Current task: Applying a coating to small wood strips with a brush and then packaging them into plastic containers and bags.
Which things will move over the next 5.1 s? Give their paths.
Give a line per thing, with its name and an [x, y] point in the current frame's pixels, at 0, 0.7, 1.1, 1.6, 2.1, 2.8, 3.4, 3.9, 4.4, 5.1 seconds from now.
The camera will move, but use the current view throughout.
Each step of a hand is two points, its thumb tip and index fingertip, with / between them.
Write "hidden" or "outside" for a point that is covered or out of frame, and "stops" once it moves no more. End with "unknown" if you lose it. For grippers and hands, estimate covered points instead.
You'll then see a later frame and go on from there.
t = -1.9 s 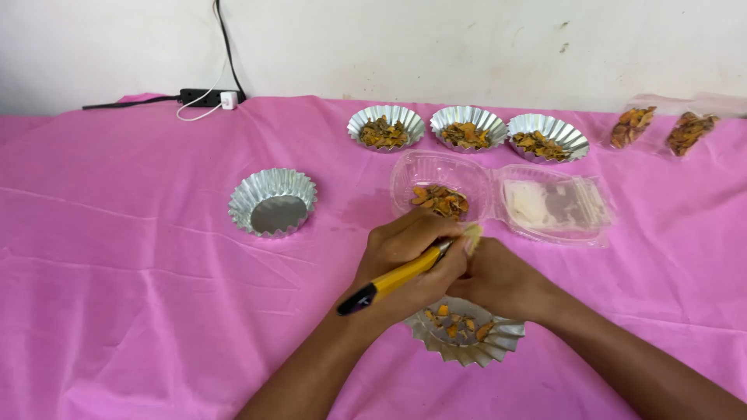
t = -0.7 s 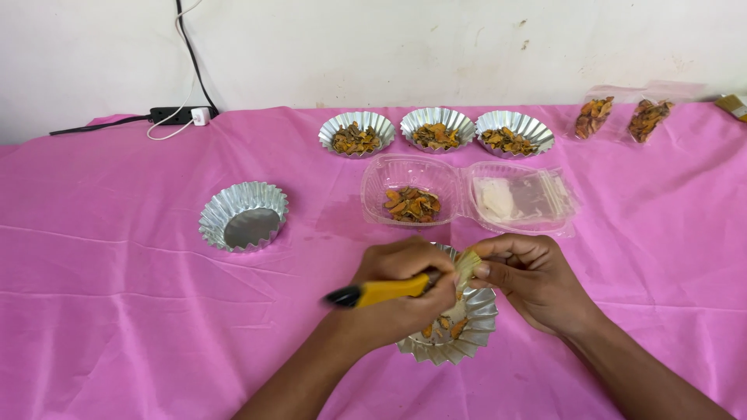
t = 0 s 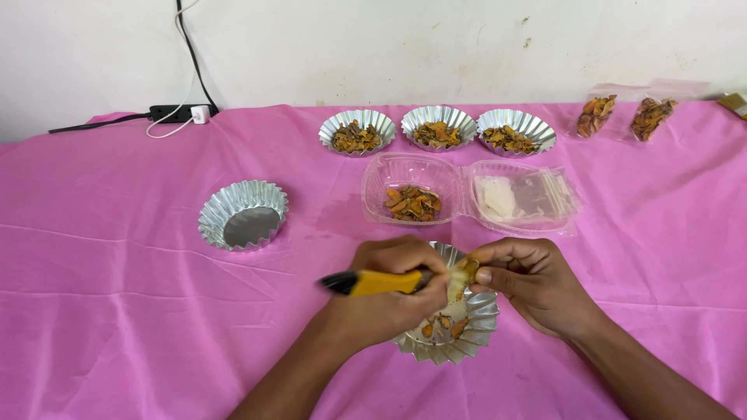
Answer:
yellow brush with black tip: [391, 282] [388, 298] [400, 300] [397, 294] [397, 281] [374, 278] [382, 278] [378, 284] [395, 295] [374, 290]
orange-brown wood chip: [469, 267] [477, 265] [479, 262] [478, 258] [460, 238] hidden hidden hidden hidden hidden
orange-brown wood chip: hidden hidden hidden hidden hidden hidden hidden [452, 252] [462, 251] [466, 268]
left hand: [441, 278]/[442, 285] [455, 265]/[453, 264] [449, 275]/[451, 276] [450, 282]/[460, 284] [436, 254]/[442, 260] [415, 231]/[416, 235] [417, 236]/[424, 239] [431, 250]/[429, 263] [449, 276]/[446, 277] [437, 263]/[430, 272]
right hand: [481, 277]/[469, 259] [474, 272]/[467, 255] [484, 273]/[476, 258] [489, 266]/[481, 252] [466, 245]/[460, 231] [426, 272]/[441, 279] [423, 286]/[440, 294] [457, 268]/[441, 248] [479, 265]/[458, 242] [474, 275]/[453, 258]

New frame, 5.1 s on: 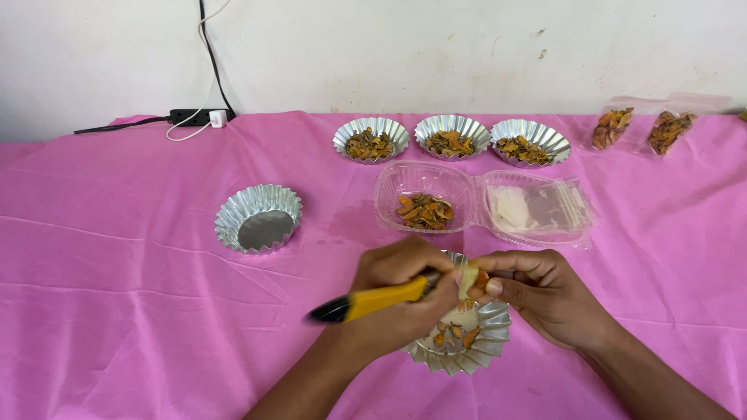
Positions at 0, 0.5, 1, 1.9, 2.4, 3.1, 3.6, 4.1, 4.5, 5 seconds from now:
yellow brush with black tip: [391, 297] [419, 301] [400, 305] [409, 290] [368, 281] [395, 291] [405, 300] [413, 307] [410, 326] [405, 322]
orange-brown wood chip: [481, 279] [479, 272] [485, 273] [474, 242] [447, 220] hidden hidden hidden hidden hidden
small orange wood chip: [430, 322] [430, 322] [430, 322] [430, 322] [430, 322] [454, 305] [472, 293] [482, 271] [486, 275] [480, 279]
left hand: [454, 272]/[447, 281] [483, 292]/[452, 301] [464, 272]/[463, 268] [455, 269]/[453, 272] [415, 228]/[413, 233] [431, 252]/[434, 248] [452, 275]/[450, 275] [458, 285]/[453, 286] [471, 280]/[464, 275] [464, 274]/[459, 270]
right hand: [489, 285]/[467, 268] [497, 289]/[474, 265] [496, 282]/[484, 262] [478, 262]/[471, 238] [450, 225]/[449, 223] [435, 319]/[447, 325] [482, 285]/[470, 266] [494, 269]/[485, 262] [487, 274]/[479, 275] [486, 271]/[477, 275]

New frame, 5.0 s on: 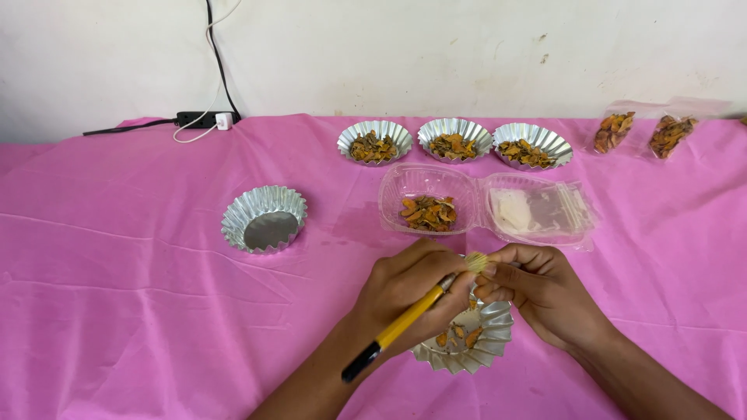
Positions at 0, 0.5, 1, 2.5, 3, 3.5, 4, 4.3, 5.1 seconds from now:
yellow brush with black tip: [411, 316] [380, 261] [383, 251] [395, 293] [421, 294] [407, 298] [413, 289] [383, 277] [396, 283]
small orange wood chip: [484, 274] [464, 292] hidden hidden hidden hidden hidden hidden hidden
thin orange-brown wood chip: [424, 307] [424, 307] [424, 307] [475, 268] [478, 272] [482, 270] [476, 249] [445, 200] hidden
narrow brown wood strip: [417, 325] [417, 325] [417, 325] [417, 325] [417, 325] [417, 325] [417, 325] [417, 325] [451, 293]
left hand: [469, 270]/[464, 266] [441, 262]/[441, 271] [410, 229]/[404, 241] [449, 272]/[442, 282] [450, 298]/[437, 299] [460, 266]/[454, 270] [456, 269]/[449, 272] [422, 236]/[419, 246] [420, 240]/[423, 243]
right hand: [489, 268]/[481, 272] [488, 303]/[480, 291] [447, 203]/[446, 200] [483, 276]/[474, 262] [486, 282]/[476, 272] [486, 272]/[479, 267] [486, 261]/[476, 245] [445, 201]/[446, 189] [422, 318]/[424, 320]

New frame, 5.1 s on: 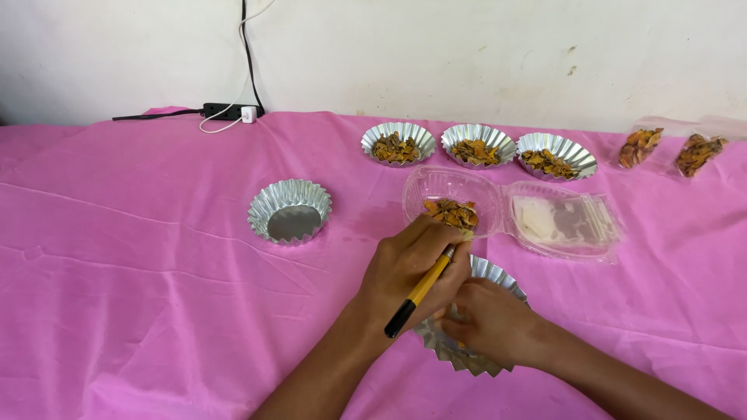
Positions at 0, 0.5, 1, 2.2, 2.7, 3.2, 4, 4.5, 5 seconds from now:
yellow brush with black tip: [427, 282] [433, 299] [417, 295] [422, 293] [441, 300] [463, 301] [420, 284] [428, 291] [434, 302]
narrow brown wood strip: [483, 295] [508, 276] [519, 279] [526, 269] [524, 272] [522, 266] hidden hidden hidden
curved orange-brown wood chip: [481, 333] [481, 333] [481, 333] [481, 333] [481, 333] [481, 333] [481, 333] [491, 309] [501, 286]
left hand: [453, 241]/[458, 244] [491, 263]/[485, 269] [495, 267]/[494, 268] [511, 272]/[500, 269] [500, 271]/[498, 266] [483, 298]/[481, 295] [460, 237]/[461, 236] [465, 247]/[466, 240] [491, 270]/[492, 268]
right hand: [442, 320]/[444, 322] [511, 280]/[502, 268] [509, 287]/[495, 269] [510, 285]/[507, 275] [517, 284]/[513, 273] [519, 272]/[511, 267] [487, 286]/[469, 285] [482, 331]/[482, 335] [513, 285]/[502, 272]

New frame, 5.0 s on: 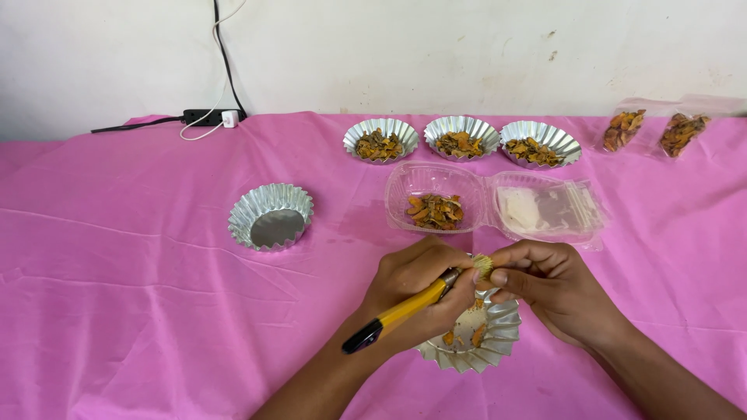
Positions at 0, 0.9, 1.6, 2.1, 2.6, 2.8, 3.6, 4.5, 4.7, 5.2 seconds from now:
yellow brush with black tip: [413, 303] [430, 301] [406, 297] [418, 302] [423, 303] [436, 296] [413, 309] [410, 318] [402, 317] [418, 309]
curved orange-brown wood chip: [484, 281] [489, 265] [482, 273] [489, 269] [491, 264] [489, 258] hidden hidden hidden hidden
orange-brown wood chip: [448, 338] [448, 338] [448, 338] [448, 338] [448, 338] [448, 338] [448, 338] [485, 269] [483, 274] [487, 278]
left hand: [470, 267]/[470, 265] [469, 285]/[464, 287] [465, 266]/[465, 272] [474, 266]/[475, 263] [473, 277]/[471, 273] [471, 273]/[471, 266] [444, 248]/[442, 249] [464, 267]/[462, 266] [463, 264]/[461, 262] [459, 286]/[452, 291]
right hand: [497, 278]/[486, 266] [493, 281]/[482, 257] [487, 281]/[479, 257] [493, 279]/[482, 251] [499, 273]/[483, 256] [497, 261]/[479, 249] [453, 328]/[455, 330] [481, 278]/[467, 272] [494, 276]/[481, 271] [496, 283]/[475, 262]

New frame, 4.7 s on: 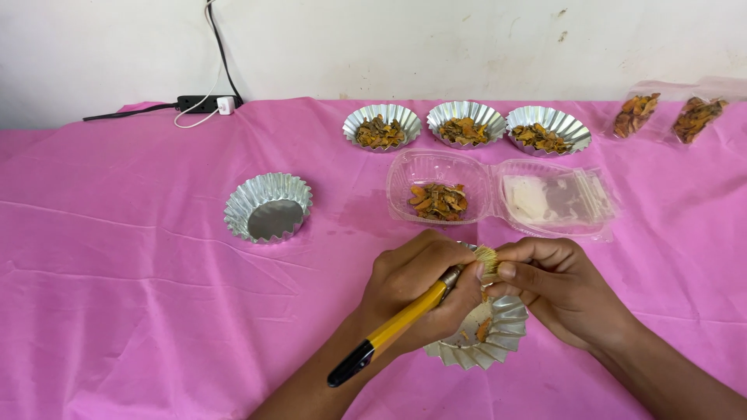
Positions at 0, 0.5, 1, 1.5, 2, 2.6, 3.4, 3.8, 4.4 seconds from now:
yellow brush with black tip: [409, 316] [425, 307] [437, 308] [418, 326] [431, 314] [447, 308] [408, 307] [419, 301] [430, 300]
orange-brown wood chip: [493, 268] [497, 273] [500, 259] [507, 259] [498, 258] [498, 249] hidden hidden hidden
small orange wood chip: [483, 299] [483, 299] [483, 299] [483, 299] [483, 299] [483, 299] [483, 299] [485, 283] [487, 261]
left hand: [474, 260]/[472, 259] [468, 283]/[462, 289] [465, 286]/[462, 294] [494, 270]/[490, 263] [477, 260]/[475, 258] [486, 274]/[490, 270] [456, 235]/[451, 233] [461, 241]/[461, 242] [486, 267]/[484, 254]
right hand: [504, 270]/[489, 265] [505, 277]/[483, 256] [512, 266]/[496, 254] [509, 268]/[502, 260] [514, 264]/[500, 259] [510, 261]/[499, 247] [486, 262]/[480, 264] [488, 297]/[488, 301] [484, 268]/[470, 266]

